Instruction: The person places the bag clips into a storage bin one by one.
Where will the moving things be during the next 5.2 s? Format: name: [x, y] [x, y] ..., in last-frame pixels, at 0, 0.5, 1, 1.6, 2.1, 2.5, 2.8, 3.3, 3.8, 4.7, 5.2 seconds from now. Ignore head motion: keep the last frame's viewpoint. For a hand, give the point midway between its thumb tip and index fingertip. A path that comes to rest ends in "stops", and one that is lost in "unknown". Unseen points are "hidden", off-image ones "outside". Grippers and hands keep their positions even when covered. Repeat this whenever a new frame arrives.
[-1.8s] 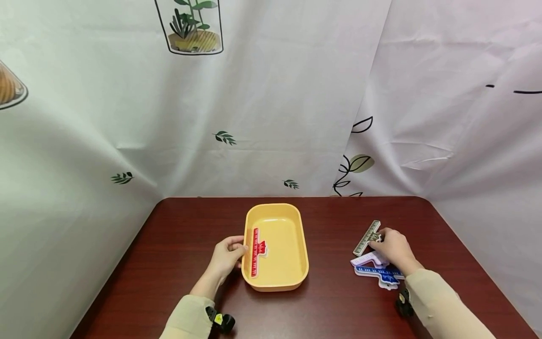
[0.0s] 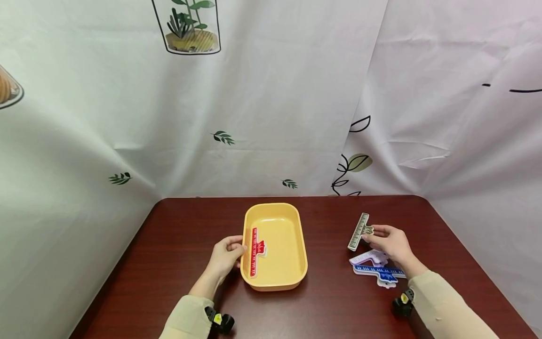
grey piano-key bag clip: [360, 232] [357, 230] [355, 231] [351, 233] [348, 233] [347, 234] [346, 236] [345, 237] [342, 237] [337, 237] [334, 237]
right hand: [366, 234] [364, 232] [360, 234] [358, 233] [356, 232] [354, 232] [354, 233] [349, 233] [348, 233] [344, 233] [341, 234]

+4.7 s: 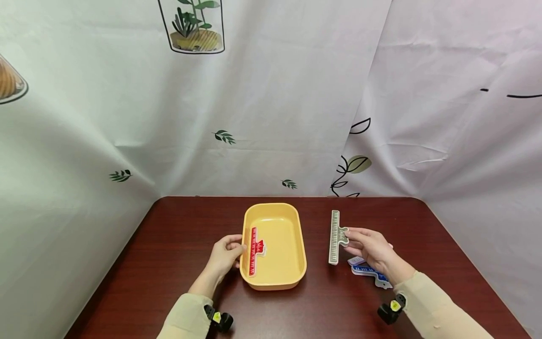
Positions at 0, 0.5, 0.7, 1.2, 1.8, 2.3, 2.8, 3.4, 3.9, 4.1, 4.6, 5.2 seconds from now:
grey piano-key bag clip: [336, 237] [333, 237] [331, 238] [328, 240] [323, 243] [319, 245] [316, 245] [312, 246] [309, 245] [307, 244] [301, 246] [295, 246]
right hand: [343, 233] [340, 234] [338, 235] [334, 237] [328, 238] [323, 239] [321, 239] [317, 241] [313, 239] [311, 239] [305, 241] [297, 240]

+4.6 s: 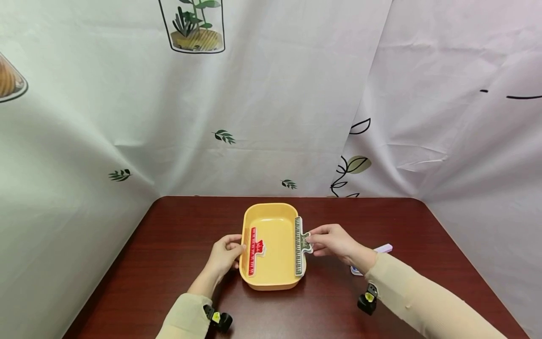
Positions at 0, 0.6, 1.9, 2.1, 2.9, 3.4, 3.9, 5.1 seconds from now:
grey piano-key bag clip: [301, 246] [295, 246] [286, 245] [284, 245] [278, 243] [275, 243] [273, 245] [271, 246]
right hand: [304, 241] [297, 240] [287, 240] [284, 240] [277, 240] [275, 239] [273, 242] [270, 241]

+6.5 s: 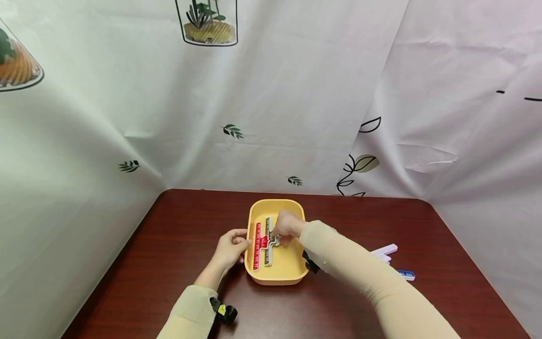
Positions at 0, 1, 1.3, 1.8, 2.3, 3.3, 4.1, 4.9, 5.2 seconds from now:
right hand: [271, 237] [270, 237] [269, 237] [270, 238] [270, 240] [278, 236] [283, 239] [291, 240] [292, 241]

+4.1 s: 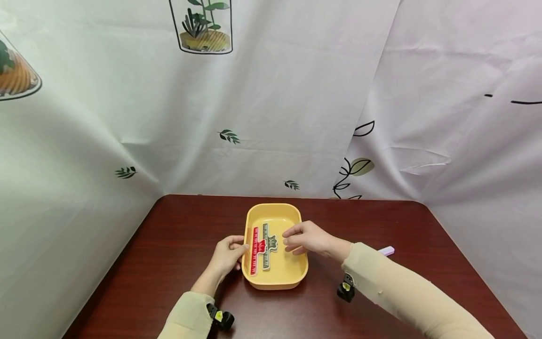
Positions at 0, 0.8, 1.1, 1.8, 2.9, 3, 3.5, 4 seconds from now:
right hand: [280, 242] [287, 243] [289, 244] [298, 243] [313, 245] [314, 245] [320, 245] [325, 246]

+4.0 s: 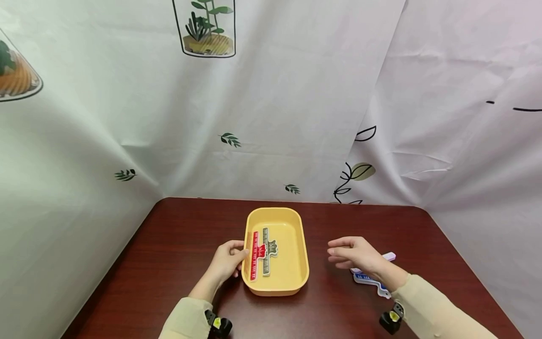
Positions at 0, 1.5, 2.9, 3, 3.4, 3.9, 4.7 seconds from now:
right hand: [326, 251] [340, 252] [358, 250] [360, 249] [367, 251] [374, 257] [383, 262]

